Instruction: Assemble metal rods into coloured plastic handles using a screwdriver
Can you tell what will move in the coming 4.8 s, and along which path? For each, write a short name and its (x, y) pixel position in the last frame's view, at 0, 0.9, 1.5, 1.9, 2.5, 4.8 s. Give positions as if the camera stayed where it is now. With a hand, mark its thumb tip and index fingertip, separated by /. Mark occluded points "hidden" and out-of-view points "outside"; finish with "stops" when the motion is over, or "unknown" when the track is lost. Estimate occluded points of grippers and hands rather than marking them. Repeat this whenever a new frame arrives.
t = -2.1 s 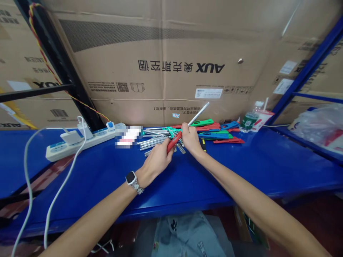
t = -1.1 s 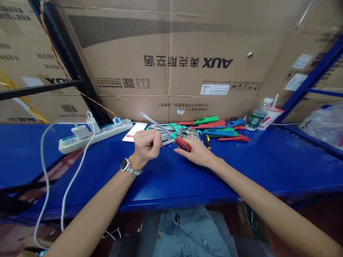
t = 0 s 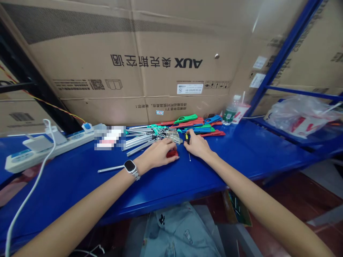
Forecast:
red utility lighter with metal rod: (167, 154) (140, 164) (140, 164) (140, 164) (140, 164) (152, 155)
black and yellow screwdriver: (188, 141) (146, 132) (150, 132) (158, 126) (159, 127) (152, 133)
left hand: (178, 157)/(176, 152) (155, 142)/(156, 144) (153, 143)/(155, 144) (154, 146)/(153, 145) (153, 146)/(154, 146) (160, 159)/(153, 158)
right hand: (185, 142)/(186, 134) (149, 132)/(154, 129) (152, 131)/(159, 131) (161, 123)/(168, 124) (160, 124)/(167, 124) (154, 133)/(164, 132)

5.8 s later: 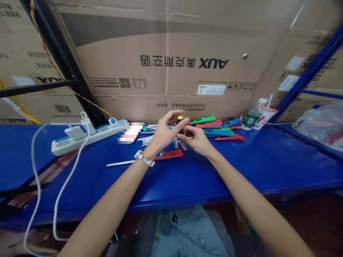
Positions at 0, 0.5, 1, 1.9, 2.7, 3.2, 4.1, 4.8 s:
red utility lighter with metal rod: (162, 156) (162, 156) (162, 156) (162, 156) (162, 156) (162, 156) (168, 150) (169, 151)
left hand: (189, 121)/(186, 117) (192, 119)/(193, 114) (191, 123)/(193, 121) (190, 124)/(187, 122) (192, 124)/(183, 117) (191, 125)/(186, 119) (176, 155)/(175, 148) (179, 156)/(175, 151)

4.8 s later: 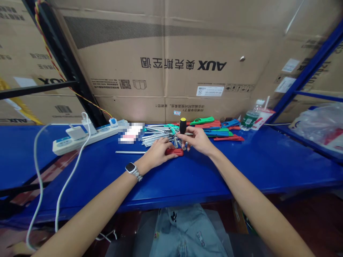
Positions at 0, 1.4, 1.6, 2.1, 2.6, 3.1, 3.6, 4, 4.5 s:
red utility lighter with metal rod: (168, 151) (169, 155) (171, 154) (174, 128) (174, 120) (178, 119) (175, 120) stops
black and yellow screwdriver: (183, 130) (204, 145) (203, 148) (207, 147) stops
green plastic handle half: (203, 122) (203, 122) (203, 122) (203, 122) (203, 122) (199, 121) (202, 120) (200, 116) (174, 154)
green plastic handle half: (203, 120) (203, 120) (203, 120) (203, 120) (203, 120) (200, 119) (203, 118) (201, 114) (175, 150)
left hand: (178, 156)/(174, 151) (175, 159)/(173, 153) (179, 159)/(177, 153) (176, 131)/(179, 122) (169, 122)/(170, 124) (175, 113)/(176, 114) (193, 123)/(194, 122) (188, 118)/(188, 117) (167, 159)/(164, 157)
right hand: (176, 136)/(180, 135) (200, 145)/(204, 152) (204, 140)/(204, 145) (182, 131)/(181, 124) (183, 121)/(184, 118) (206, 122)/(201, 119) (205, 123)/(201, 119) (201, 120)/(198, 115) (179, 158)/(174, 151)

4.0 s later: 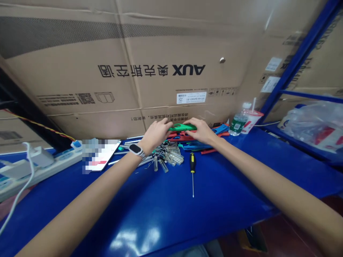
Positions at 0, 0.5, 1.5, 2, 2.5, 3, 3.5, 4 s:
green plastic handle half: (183, 129) (153, 184) (149, 185) (155, 191) stops
green plastic handle half: (183, 127) (142, 196) (125, 210) (107, 220) (152, 160) (145, 164) (132, 179) (132, 179)
left hand: (170, 132)/(171, 130) (145, 191)/(140, 188) (135, 170)/(139, 171) (124, 170)/(125, 169) (141, 185)/(140, 187) (137, 153)/(140, 152) (142, 149)/(145, 146) (137, 159)/(141, 151)
right hand: (186, 132)/(182, 127) (160, 187)/(153, 179) (162, 171)/(160, 165) (163, 182)/(164, 183) (174, 148)/(175, 150) (167, 152)/(165, 148) (157, 161)/(160, 153) (163, 158)/(159, 156)

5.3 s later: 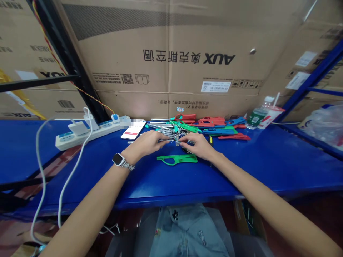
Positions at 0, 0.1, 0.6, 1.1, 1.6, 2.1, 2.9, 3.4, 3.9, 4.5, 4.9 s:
left hand: (168, 142)/(169, 144) (168, 142)/(169, 144) (169, 146)/(170, 147) (172, 148)/(173, 150) (175, 147)/(175, 148) (173, 143)/(174, 141) (173, 144)/(174, 144) (174, 142)/(173, 144) (176, 142)/(180, 143) (173, 140)/(173, 141) (170, 141)/(169, 142)
right hand: (180, 144)/(178, 143) (180, 143)/(178, 143) (179, 145)/(176, 145) (178, 146)/(173, 142) (178, 146)/(176, 148) (176, 146)/(176, 144) (176, 145)/(178, 146) (176, 146)/(178, 148) (177, 144)/(178, 147) (182, 150)/(181, 144) (181, 152)/(182, 148)

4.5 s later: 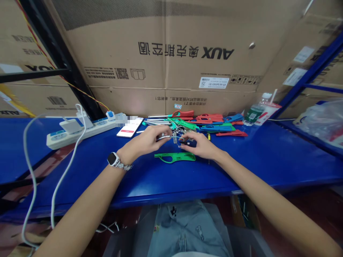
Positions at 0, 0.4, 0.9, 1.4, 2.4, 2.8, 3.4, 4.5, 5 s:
green plastic handle half: (175, 156) (175, 156) (179, 151) (174, 149) (173, 151) (174, 151) (177, 153) (182, 151) (183, 152)
silver metal rod: (162, 136) (160, 135) (159, 138) (156, 140) (158, 145) (134, 149) (137, 149) stops
dark blue lighter fuel cartridge: (189, 143) (188, 144) (188, 143) (187, 151) (184, 149) (184, 148) (186, 149) hidden hidden
left hand: (170, 138)/(171, 139) (168, 139)/(166, 139) (168, 144)/(166, 143) (164, 145)/(163, 144) (165, 147)/(166, 149) (174, 151)/(176, 150) (174, 150)/(174, 156) (178, 157)/(176, 158) (179, 157)/(176, 158)
right hand: (180, 147)/(179, 142) (179, 150)/(180, 146) (184, 146)/(182, 143) (179, 153)/(179, 153) (181, 154)/(178, 154) (181, 154)/(179, 155) (184, 157)/(177, 153) (186, 148)/(180, 146) (184, 147)/(182, 146)

